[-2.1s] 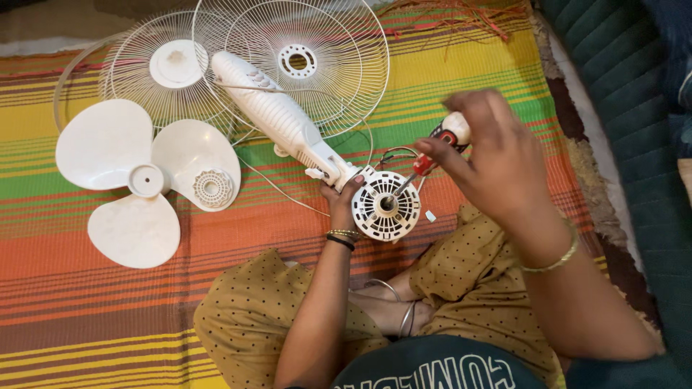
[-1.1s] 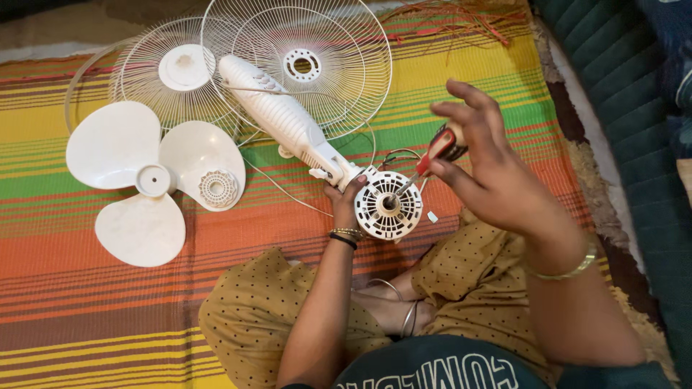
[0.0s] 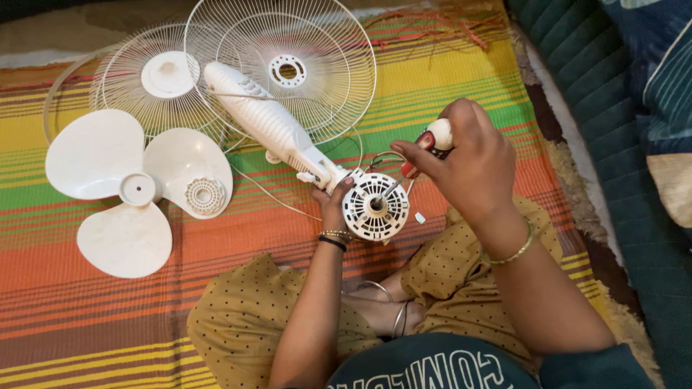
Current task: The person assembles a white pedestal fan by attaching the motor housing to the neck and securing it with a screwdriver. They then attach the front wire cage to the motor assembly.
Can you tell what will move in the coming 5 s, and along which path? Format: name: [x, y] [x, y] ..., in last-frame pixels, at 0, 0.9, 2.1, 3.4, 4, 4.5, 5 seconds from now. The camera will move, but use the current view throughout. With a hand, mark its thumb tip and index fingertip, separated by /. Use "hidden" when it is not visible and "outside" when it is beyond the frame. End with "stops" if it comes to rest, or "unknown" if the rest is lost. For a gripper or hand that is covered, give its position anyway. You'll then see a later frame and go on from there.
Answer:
red and white handled screwdriver: [415, 162] [410, 161] [429, 152] [430, 162] [473, 204] [475, 196] [479, 195]
white fan neck with motor housing: [304, 153] [308, 153] [316, 153] [321, 154] [323, 151] stops
left hand: [349, 181]/[322, 175] [350, 181]/[324, 173] [355, 178]/[329, 170] [356, 179]/[335, 170] [357, 175]/[332, 168] [361, 177]/[337, 168] [364, 176]/[337, 168]
right hand: [406, 146]/[447, 117] [387, 167]/[420, 129] [409, 161]/[423, 126] [414, 166]/[449, 139] [474, 191]/[504, 192] [483, 181]/[511, 183] [483, 179]/[511, 179]

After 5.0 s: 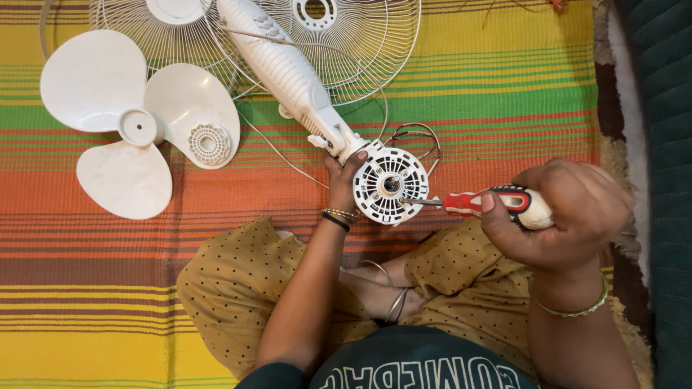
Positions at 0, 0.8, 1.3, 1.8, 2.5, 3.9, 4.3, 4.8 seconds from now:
red and white handled screwdriver: [478, 203] [428, 211] [422, 222] [434, 211] [440, 204] [434, 243] [442, 222] [448, 208]
left hand: [361, 153]/[336, 139] [353, 155]/[330, 142] [358, 158]/[332, 145] [358, 156]/[332, 144] [358, 155]/[333, 143] [416, 262]/[429, 215] [446, 226]/[442, 186] [430, 219]/[428, 194]
right hand: [486, 186]/[521, 191] [458, 243]/[452, 209] [459, 265]/[444, 218] [500, 252]/[456, 217] [458, 231]/[504, 192] [427, 307]/[433, 268] [430, 243]/[435, 213] [464, 248]/[479, 203]

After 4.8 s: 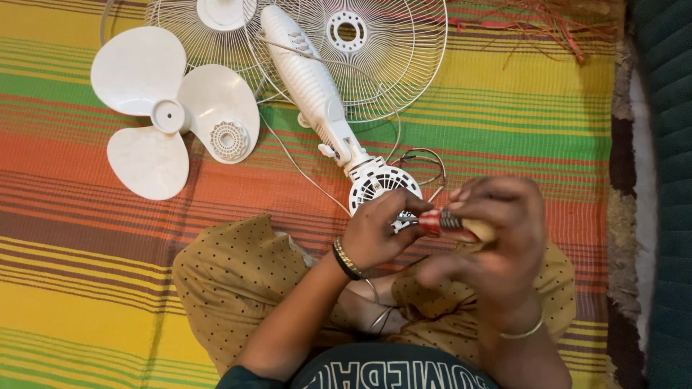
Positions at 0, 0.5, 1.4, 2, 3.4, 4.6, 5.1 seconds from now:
red and white handled screwdriver: [439, 221] [431, 208] [414, 218] [404, 211] [438, 232] [456, 226] [439, 220]
left hand: [423, 232]/[425, 208] [412, 220]/[413, 207] [401, 235]/[413, 202] [402, 230]/[408, 192] [421, 252]/[454, 219] [436, 243]/[459, 220] [447, 232]/[448, 207]
right hand: [444, 256]/[463, 218] [441, 233]/[467, 190] [402, 241]/[406, 194] [386, 240]/[407, 181] [402, 246]/[420, 243] [445, 268]/[420, 238] [462, 222]/[463, 207]

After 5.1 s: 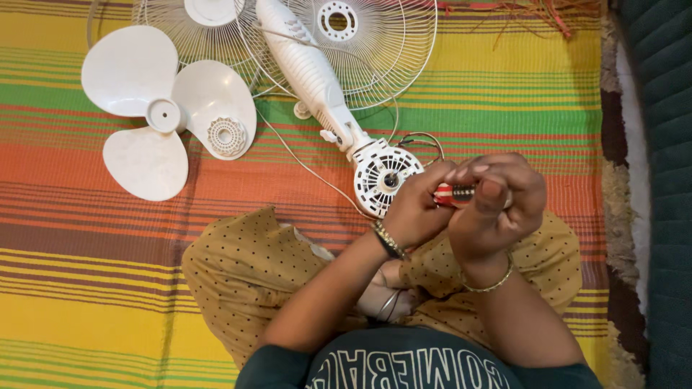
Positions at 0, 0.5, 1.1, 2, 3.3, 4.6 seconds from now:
red and white handled screwdriver: [451, 194] [428, 198] [451, 177] hidden hidden [464, 197]
left hand: [457, 209]/[457, 185] [445, 211]/[448, 193] [447, 206]/[455, 192] [440, 220]/[445, 188] [458, 191]/[461, 179] [457, 210]/[462, 188]
right hand: [479, 190]/[478, 176] [459, 205]/[453, 203] [430, 177]/[434, 181] [411, 208]/[429, 223] [461, 243]/[478, 242] [443, 215]/[446, 203]

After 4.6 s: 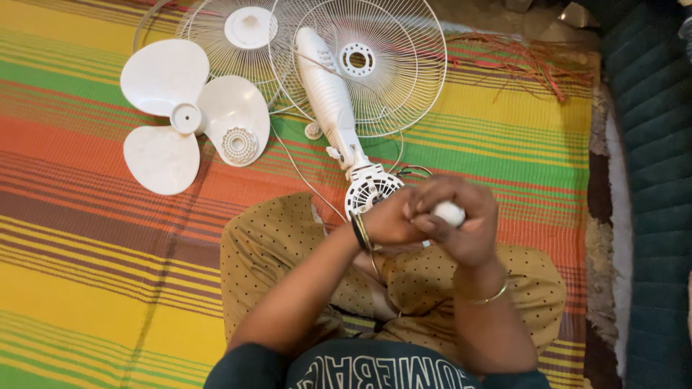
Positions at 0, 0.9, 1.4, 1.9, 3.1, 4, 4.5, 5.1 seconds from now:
red and white handled screwdriver: [443, 214] [437, 198] [408, 221] [419, 194] hidden [406, 209] [395, 211] [420, 209]
left hand: [438, 231]/[445, 212] [429, 236]/[429, 223] [426, 223]/[432, 202] [417, 229]/[414, 222] [408, 238]/[416, 203] [415, 228]/[418, 195] [401, 234]/[416, 198] [427, 228]/[428, 196]
right hand: [419, 214]/[424, 208] [430, 228]/[427, 216] [419, 215]/[417, 212] [393, 215]/[395, 210] [389, 209]/[391, 217] [434, 182]/[426, 184] [362, 216]/[373, 220] [392, 226]/[390, 217]

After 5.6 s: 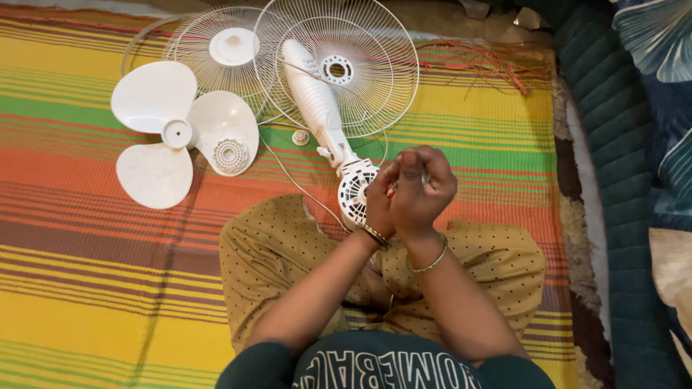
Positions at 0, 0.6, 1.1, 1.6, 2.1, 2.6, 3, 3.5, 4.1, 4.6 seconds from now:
red and white handled screwdriver: [394, 190] [410, 186] [416, 176] [395, 193] [426, 172] [481, 150] [466, 163] stops
white fan neck with motor housing: [330, 134] [330, 134] [330, 134] [332, 136] [336, 135] [343, 153] [357, 143] [388, 128] [394, 127] [402, 130]
left hand: [411, 184]/[405, 161] [409, 211]/[416, 176] [409, 202]/[407, 184] [380, 232]/[356, 175] [380, 230]/[355, 176] [332, 143]/[326, 144] [363, 144]/[354, 142] [396, 145]/[383, 129] [401, 148]/[392, 128] [393, 163]/[396, 133]
right hand: [407, 155]/[406, 159] [394, 183]/[396, 193] [411, 153]/[432, 137] [394, 203]/[396, 171] [434, 156]/[470, 135] [510, 149]/[504, 154] [443, 138]/[461, 122] [421, 120]/[448, 94] outside [424, 70]/[422, 76]

